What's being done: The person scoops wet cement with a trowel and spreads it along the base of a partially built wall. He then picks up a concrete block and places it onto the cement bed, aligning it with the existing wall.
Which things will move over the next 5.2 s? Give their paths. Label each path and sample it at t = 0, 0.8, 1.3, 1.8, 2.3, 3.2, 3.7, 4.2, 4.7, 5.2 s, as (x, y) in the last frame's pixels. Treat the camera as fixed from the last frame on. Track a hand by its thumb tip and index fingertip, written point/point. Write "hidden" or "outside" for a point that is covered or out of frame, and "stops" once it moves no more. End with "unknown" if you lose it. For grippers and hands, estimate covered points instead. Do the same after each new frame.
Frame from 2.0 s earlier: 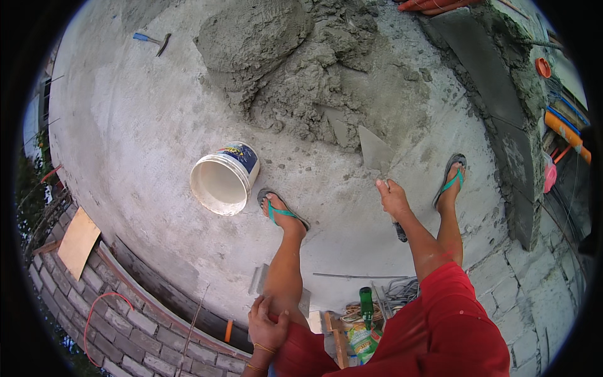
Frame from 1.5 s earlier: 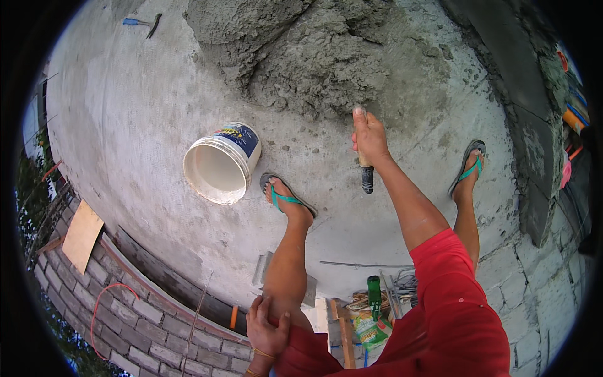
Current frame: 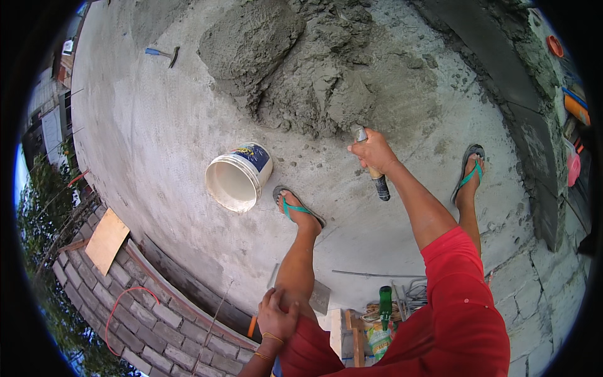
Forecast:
steel trowel with wooden handle: (359, 132) (563, 159) (559, 206) (404, 35) (406, 60) (387, 75) (379, 97) (379, 112) (388, 141) (347, 135)
left hand: (295, 305)/(281, 291) (355, 287)/(331, 275) (352, 297)/(328, 278) (306, 309)/(286, 291) (307, 305)/(288, 285) (310, 301)/(290, 281) (313, 302)/(293, 283) (314, 305)/(295, 287) (312, 306)/(293, 288) (301, 308)/(286, 288)
right hand: (349, 148)/(356, 144) (563, 168)/(565, 164) (555, 219)/(559, 210) (405, 56)/(412, 46) (422, 79)/(418, 66) (407, 93)/(402, 81) (392, 118)/(389, 108) (385, 129)/(390, 118) (399, 159)/(398, 150) (346, 150)/(349, 142)

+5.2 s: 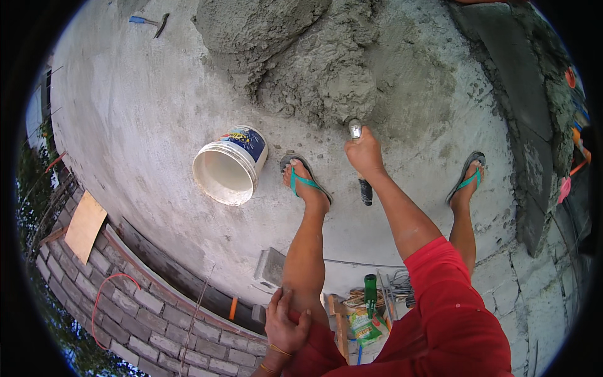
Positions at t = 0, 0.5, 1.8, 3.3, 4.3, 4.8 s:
steel trowel with wooden handle: (354, 127) (357, 150) (437, 197) (564, 190) (563, 179) (559, 86)
left hand: (306, 313)/(289, 293) (311, 312)/(293, 292) (329, 298)/(308, 284) (348, 287)/(324, 274) (345, 295)/(325, 281) (338, 301)/(320, 285)
right hand: (352, 143)/(356, 135) (347, 167)/(354, 168) (442, 219)/(443, 208) (563, 207)/(563, 199) (564, 195)/(565, 190) (563, 105)/(567, 97)

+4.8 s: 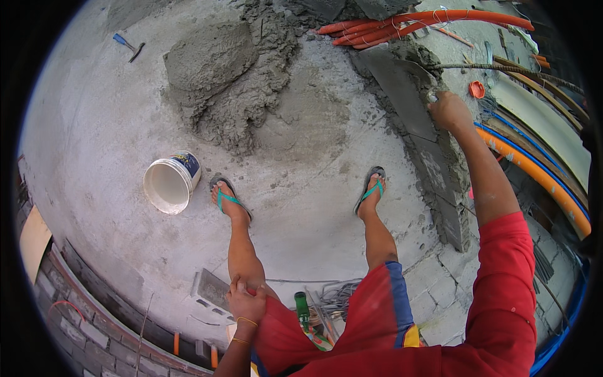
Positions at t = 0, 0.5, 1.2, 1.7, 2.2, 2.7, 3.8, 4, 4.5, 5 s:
steel trowel with wooden handle: (431, 92) (286, 187) (298, 154) (290, 133) (320, 169) (343, 120) (298, 155) (278, 122) (292, 147) (406, 261)
left hand: (261, 289)/(244, 277) (254, 297)/(237, 285) (233, 292)/(216, 276) (237, 291)/(220, 276) (229, 289)/(214, 274) (230, 289)/(217, 274) unknown
right hand: (435, 105)/(441, 99) (283, 200)/(293, 194) (293, 159)/(297, 162) (287, 144)/(291, 144) (309, 178)/(314, 173) (341, 138)/(344, 126) (289, 160)/(293, 163) (269, 134)/(273, 132) (285, 163)/(289, 158) (403, 275)/(403, 269)

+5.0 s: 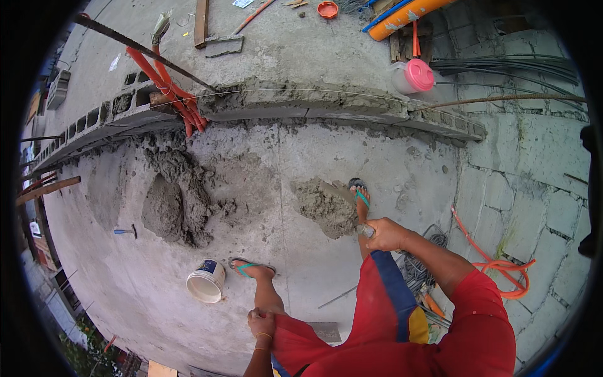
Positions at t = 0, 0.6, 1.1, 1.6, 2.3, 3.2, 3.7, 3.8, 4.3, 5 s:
steel trowel with wooden handle: (363, 228) (431, 201) (423, 200) (436, 189) (446, 160) (444, 130) (452, 133) (453, 131) (437, 165) (431, 128)
left hand: (270, 314)/(257, 310) (422, 171)/(417, 161) (409, 163)/(402, 157) (315, 252)/(290, 240) (315, 278)/(304, 276) (318, 288)/(311, 286) (319, 281)/(313, 278) (320, 280)/(313, 276) (322, 284)/(316, 281) (317, 311)/(313, 309)
right hand: (369, 244)/(369, 236) (435, 214)/(433, 208) (430, 210)/(428, 205) (441, 201)/(439, 196) (454, 174)/(451, 170) (454, 138)/(448, 140) (460, 137)/(452, 141) (460, 136)/(452, 139) (443, 176)/(444, 171) (442, 134)/(438, 132)

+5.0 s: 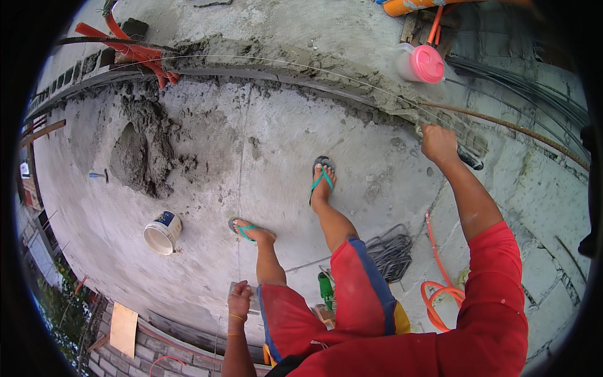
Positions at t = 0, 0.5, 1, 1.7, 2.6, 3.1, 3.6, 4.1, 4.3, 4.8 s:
steel trowel with wooden handle: (419, 127) (398, 107) (236, 188) (120, 160) (165, 140) (180, 150) (184, 139) (230, 143) (186, 157) (186, 161)
left hand: (249, 288)/(247, 284) (242, 295)/(241, 290) (226, 288)/(218, 281) (189, 279)/(185, 274) (215, 277)/(208, 275) (215, 275)/(209, 274) (222, 279)/(216, 277) stops
right hand: (430, 138)/(427, 133) (413, 123)/(410, 119) (240, 204)/(243, 189) (123, 160)/(124, 154) (168, 140)/(168, 133) (188, 154)/(187, 148) (190, 146)/(190, 139) (231, 158)/(232, 153) (191, 164)/(192, 160) (187, 172)/(191, 161)

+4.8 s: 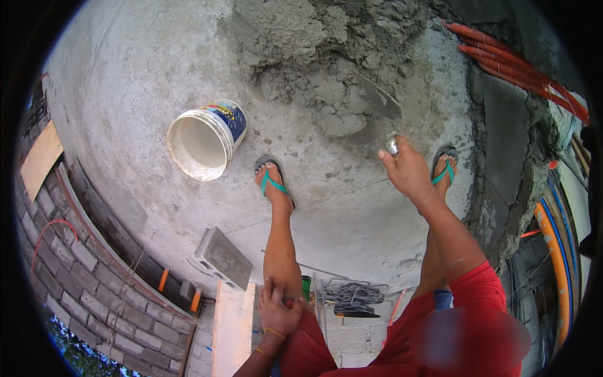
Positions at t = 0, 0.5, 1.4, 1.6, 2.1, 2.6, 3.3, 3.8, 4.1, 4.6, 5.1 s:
steel trowel with wooden handle: (392, 135) (438, 158) (388, 264) (424, 326) (442, 317) (476, 295) (450, 305) (398, 203) (342, 158) (328, 179) (339, 124)
left hand: (300, 301)/(283, 285) (299, 301)/(282, 285) (256, 276)/(235, 253) (253, 273)/(233, 252) (311, 312)/(300, 298) (331, 313)/(321, 300) (320, 311)/(309, 297) (250, 301)/(236, 279) (242, 297)/(229, 274) (237, 293)/(226, 269) (245, 298)/(233, 273)
right hand: (383, 150)/(394, 141) (428, 160)/(443, 155) (372, 289)/(385, 281) (409, 341)/(416, 336) (434, 326)/(435, 322) (471, 299)/(474, 297) (440, 310)/(445, 308) (386, 199)/(393, 205) (327, 162)/(339, 161) (313, 183)/(315, 183) (327, 134)/(345, 132)

